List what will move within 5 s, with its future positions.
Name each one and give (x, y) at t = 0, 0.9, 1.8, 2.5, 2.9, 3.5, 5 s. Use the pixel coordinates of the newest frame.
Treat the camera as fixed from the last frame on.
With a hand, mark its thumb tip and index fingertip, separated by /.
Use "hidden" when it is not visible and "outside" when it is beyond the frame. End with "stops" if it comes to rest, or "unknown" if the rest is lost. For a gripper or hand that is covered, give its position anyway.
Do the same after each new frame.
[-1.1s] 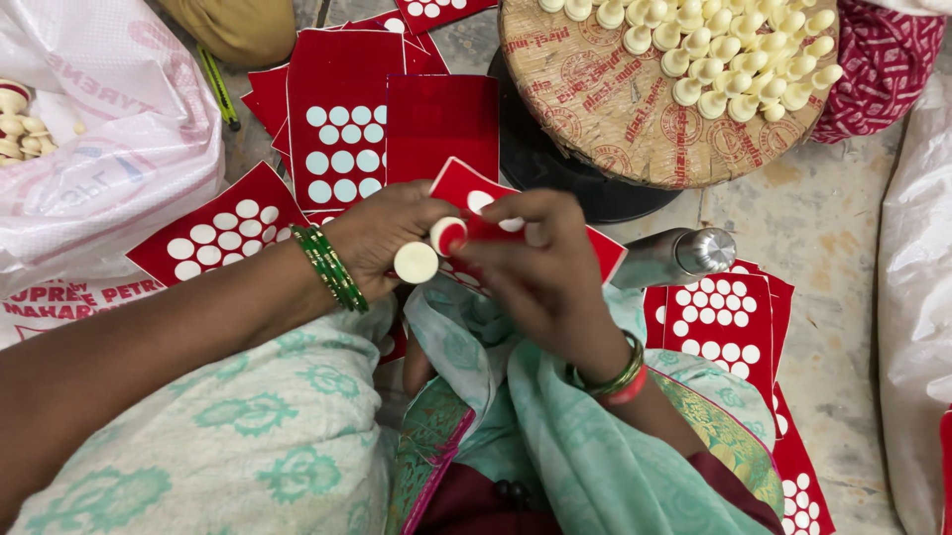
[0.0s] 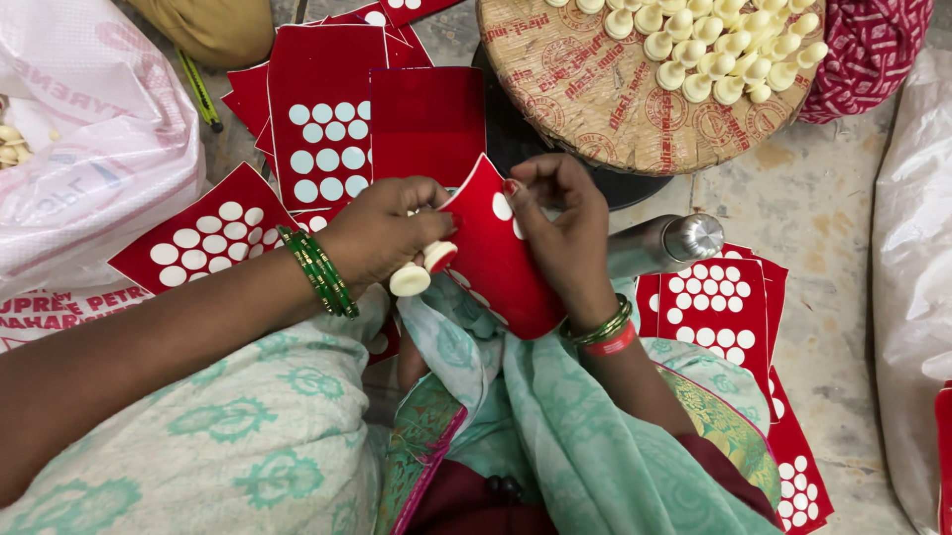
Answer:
red felt sticker sheet with white circles: (500, 253) (500, 255) (481, 276) (477, 276) (483, 280) (498, 221) (482, 222)
pair of cream chess pieces: (422, 269) (419, 282) (419, 279) (417, 276) (418, 275) (426, 232) (433, 228)
left hand: (450, 223)/(455, 228) (456, 245)/(465, 244) (450, 241)/(450, 241) (449, 237)/(436, 239) (453, 239)/(441, 239) (448, 202)/(439, 202) (453, 207)/(452, 209)
right hand: (510, 182)/(525, 165) (514, 196)/(515, 177) (467, 248)/(462, 224) (472, 242)/(462, 223) (479, 235)/(470, 221) (525, 224)/(532, 213) (447, 283)/(435, 254)

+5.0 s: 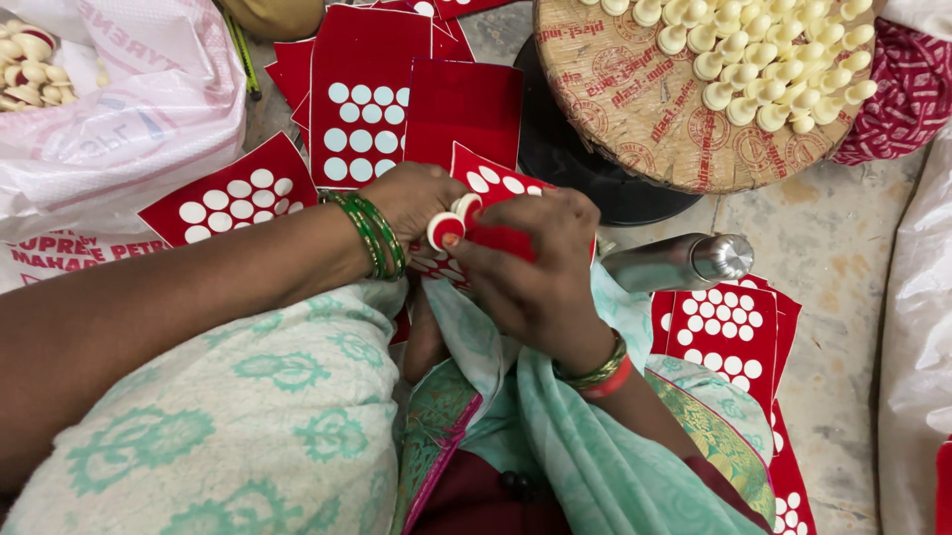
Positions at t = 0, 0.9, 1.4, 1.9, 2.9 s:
red felt sticker sheet with white circles: (503, 223) (551, 202) (615, 165) (646, 177) (801, 252)
pair of cream chess pieces: (454, 223) (442, 221) (359, 63) hidden hidden
left hand: (476, 205)/(475, 206) (484, 176)/(491, 174) (373, 24)/(382, 25) outside (305, 147)/(381, 156)
right hand: (465, 278)/(459, 247) (627, 197)/(656, 154) (663, 210)/(655, 198) (710, 233)/(709, 209) (858, 318)/(873, 274)

